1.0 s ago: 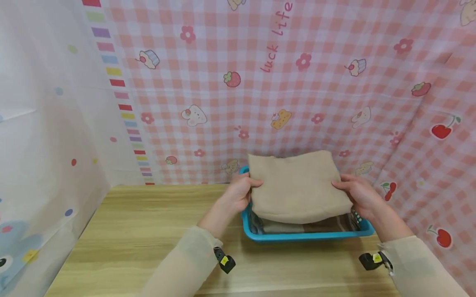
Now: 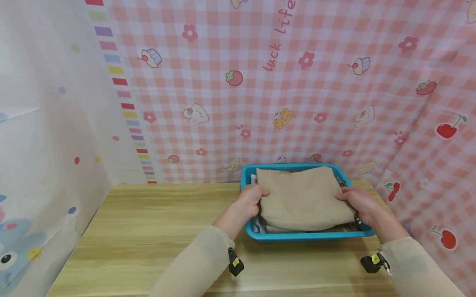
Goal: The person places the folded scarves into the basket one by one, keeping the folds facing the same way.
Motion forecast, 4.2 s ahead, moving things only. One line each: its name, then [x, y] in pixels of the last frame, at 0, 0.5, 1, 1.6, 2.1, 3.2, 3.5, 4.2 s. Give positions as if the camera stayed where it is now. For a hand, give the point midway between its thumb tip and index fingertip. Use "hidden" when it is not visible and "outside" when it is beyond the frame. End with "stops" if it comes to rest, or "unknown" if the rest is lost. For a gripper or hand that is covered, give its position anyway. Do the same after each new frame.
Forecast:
left hand: [267, 188] [262, 190] [255, 179] [252, 174] [248, 177] [246, 197] [247, 197] [242, 190]
right hand: [330, 190] [329, 192] [332, 189] [347, 180] [351, 183] [344, 190] stops

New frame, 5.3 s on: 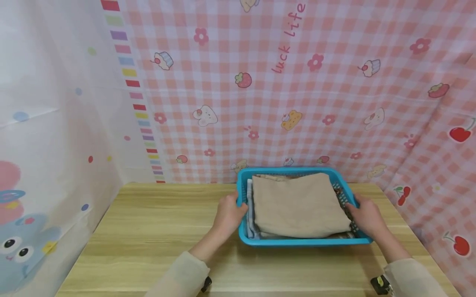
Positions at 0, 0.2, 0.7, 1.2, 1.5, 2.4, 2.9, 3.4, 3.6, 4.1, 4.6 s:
folded beige scarf: [297, 206] [296, 206] [293, 207] [289, 208] [286, 209] [278, 212] [273, 214] [270, 216] [268, 217] [265, 219] [261, 222]
blue plastic basket: [301, 207] [299, 208] [295, 209] [292, 210] [289, 211] [281, 214] [276, 216] [272, 218] [270, 218] [267, 220] [263, 223]
left hand: [240, 194] [239, 195] [237, 199] [235, 203] [232, 203] [223, 201] [219, 209] [214, 204] [212, 204] [208, 205] [205, 207]
right hand: [342, 195] [341, 196] [338, 197] [335, 197] [333, 198] [327, 200] [324, 201] [320, 203] [319, 203] [316, 206] [314, 209]

